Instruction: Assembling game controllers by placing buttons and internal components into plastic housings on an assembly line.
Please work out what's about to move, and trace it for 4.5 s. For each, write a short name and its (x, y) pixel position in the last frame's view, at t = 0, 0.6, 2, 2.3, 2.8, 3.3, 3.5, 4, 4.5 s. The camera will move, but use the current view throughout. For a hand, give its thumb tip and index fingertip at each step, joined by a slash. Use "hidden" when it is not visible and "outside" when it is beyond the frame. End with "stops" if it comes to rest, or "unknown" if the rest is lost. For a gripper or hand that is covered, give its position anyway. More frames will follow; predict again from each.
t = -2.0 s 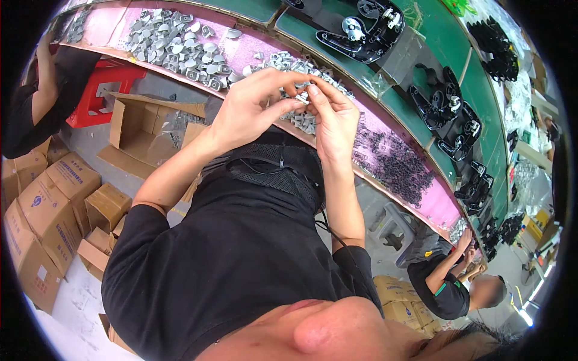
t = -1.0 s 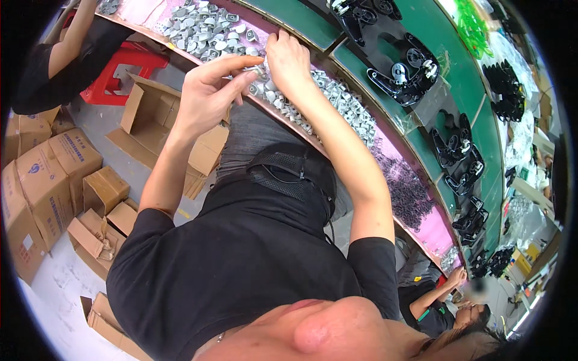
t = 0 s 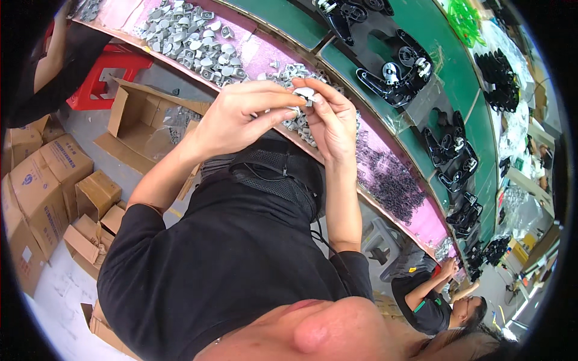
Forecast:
small grey trigger bracket: (296, 107) (307, 102) (281, 77) (287, 81) (344, 57) (332, 71) (323, 79) (322, 80) (281, 10)
grey trigger button cap: (304, 93) (302, 93) (280, 69) (284, 73) (336, 49) (326, 64) (317, 72) (318, 70) (279, 4)
black controller housing: hidden hidden (489, 60) (492, 53) (374, 73) (345, 90) (338, 100) (331, 97) (321, 21)
left hand: (287, 113)/(302, 101) (283, 111)/(292, 102) (276, 85)/(286, 60) (278, 88)/(287, 61) (331, 62)/(335, 39) (317, 73)/(332, 47) (308, 83)/(323, 64) (304, 78)/(308, 69) (280, 27)/(276, 5)
right hand: (317, 98)/(308, 79) (313, 99)/(306, 83) (498, 69)/(489, 72) (504, 75)/(497, 71) (398, 68)/(394, 52) (373, 98)/(371, 80) (369, 99)/(364, 84) (366, 93)/(349, 90) (394, 109)/(383, 90)

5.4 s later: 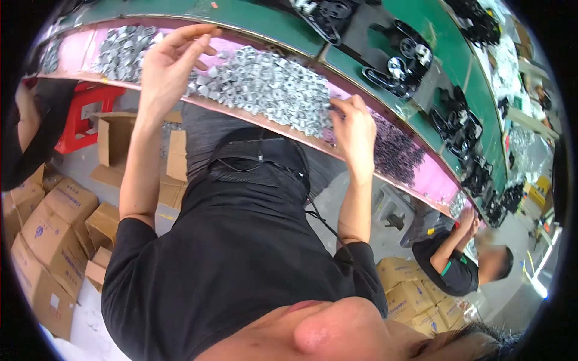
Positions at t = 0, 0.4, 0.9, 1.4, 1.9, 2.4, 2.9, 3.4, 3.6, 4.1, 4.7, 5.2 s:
small grey trigger bracket: hidden hidden (229, 57) (264, 82) (214, 65) (158, 59) (154, 55) (202, 76) (203, 75) (214, 59) (216, 62) (197, 44)
grey trigger button cap: hidden hidden hidden hidden hidden hidden hidden (216, 47) (216, 50) (210, 51) (209, 55) (195, 37)
left hand: (206, 38)/(213, 28) (219, 54)/(214, 51) (229, 61)/(226, 54) (256, 89)/(261, 77) (205, 73)/(215, 55) (156, 64)/(159, 47) (152, 63)/(155, 46) (195, 83)/(205, 67) (199, 82)/(209, 66) (199, 75)/(198, 62) (202, 71)/(204, 37) (189, 54)/(189, 25)
right hand: (335, 113)/(338, 104) (348, 102)/(353, 93) (308, 76)/(307, 59) (276, 69)/(271, 57) (242, 60)/(239, 44) (202, 77)/(200, 66) (194, 68)/(194, 60) (231, 45)/(220, 33) (230, 48)/(218, 36) (225, 53)/(217, 43) (219, 53)/(223, 33) outside

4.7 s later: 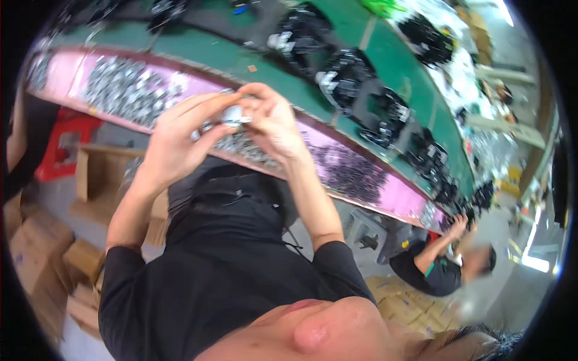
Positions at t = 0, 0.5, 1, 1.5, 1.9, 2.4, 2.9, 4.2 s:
small grey trigger bracket: (239, 121) (224, 102) (210, 105) (234, 90) (263, 70) (253, 95) (252, 97) hidden
grey trigger button cap: (232, 114) (222, 95) (207, 97) (230, 81) (255, 64) (245, 90) (246, 88) hidden
black controller housing: hidden hidden (429, 33) (362, 29) (288, 82) (271, 109) (266, 113) (296, 41)
left hand: (226, 129)/(233, 98) (214, 110)/(219, 83) (203, 112)/(204, 87) (223, 100)/(225, 71) (248, 81)/(252, 58) (237, 105)/(254, 73) (236, 109)/(234, 100) (238, 53)/(232, 34)
right hand: (243, 113)/(239, 90) (404, 20)/(393, 26) (429, 34)/(421, 37) (395, 32)/(386, 36) (308, 78)/(307, 58) (300, 102)/(292, 86) (299, 101)/(289, 91) (358, 130)/(356, 124)

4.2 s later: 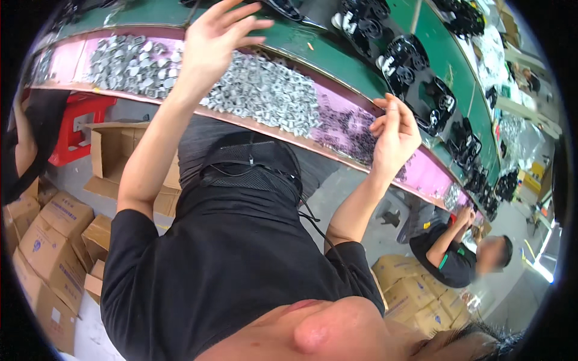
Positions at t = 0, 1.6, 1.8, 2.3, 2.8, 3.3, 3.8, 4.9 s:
small grey trigger bracket: hidden (255, 86) (261, 91) (256, 88) (166, 70) (152, 74) (209, 90) (222, 74)
grey trigger button cap: hidden hidden hidden hidden hidden (178, 61) (221, 59) (218, 66)
left hand: (248, 15)/outside (249, 92)/(255, 81) (257, 99)/(259, 87) (248, 96)/(253, 80) (165, 78)/(167, 63) (150, 80)/(151, 65) (208, 93)/(213, 81) (205, 85)/(205, 75)
right hand: (389, 103)/(386, 96) (290, 77)/(284, 66) (281, 72)/(278, 61) (268, 75)/(264, 67) (196, 60)/(192, 49) (183, 65)/(178, 56) (229, 48)/(218, 46) (233, 67)/(226, 58)

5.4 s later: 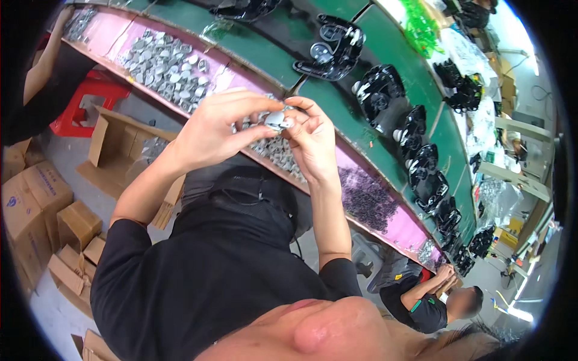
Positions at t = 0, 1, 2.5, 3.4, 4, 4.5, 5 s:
small grey trigger bracket: (281, 126) (196, 104) (208, 108) (296, 96) (289, 112) (282, 109) hidden
grey trigger button cap: (275, 118) (191, 99) (202, 101) (290, 90) (285, 103) (284, 98) hidden
black controller housing: hidden outside outside (309, 116) (302, 127) (300, 122) hidden
left hand: (268, 132)/(279, 107) (197, 113)/(192, 92) (205, 117)/(200, 94) (281, 101)/(286, 84) (274, 117)/(275, 107) (268, 114)/(278, 86) (204, 15)/(199, 2)
right hand: (286, 119)/(287, 99) outside outside (329, 120)/(332, 103) (331, 126)/(324, 118) (329, 119)/(325, 114) (428, 314)/(482, 306)

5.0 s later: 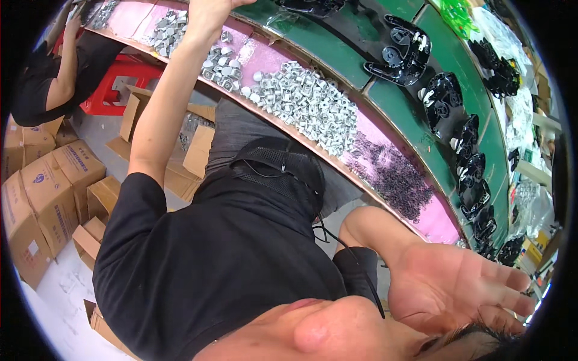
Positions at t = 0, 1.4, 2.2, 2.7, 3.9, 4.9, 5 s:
left hand: outside (247, 61)/(248, 55) (269, 66)/(268, 60) (334, 116)/(337, 102) (349, 120)/(350, 118) (361, 124)/(360, 118) (356, 124)/(356, 116)

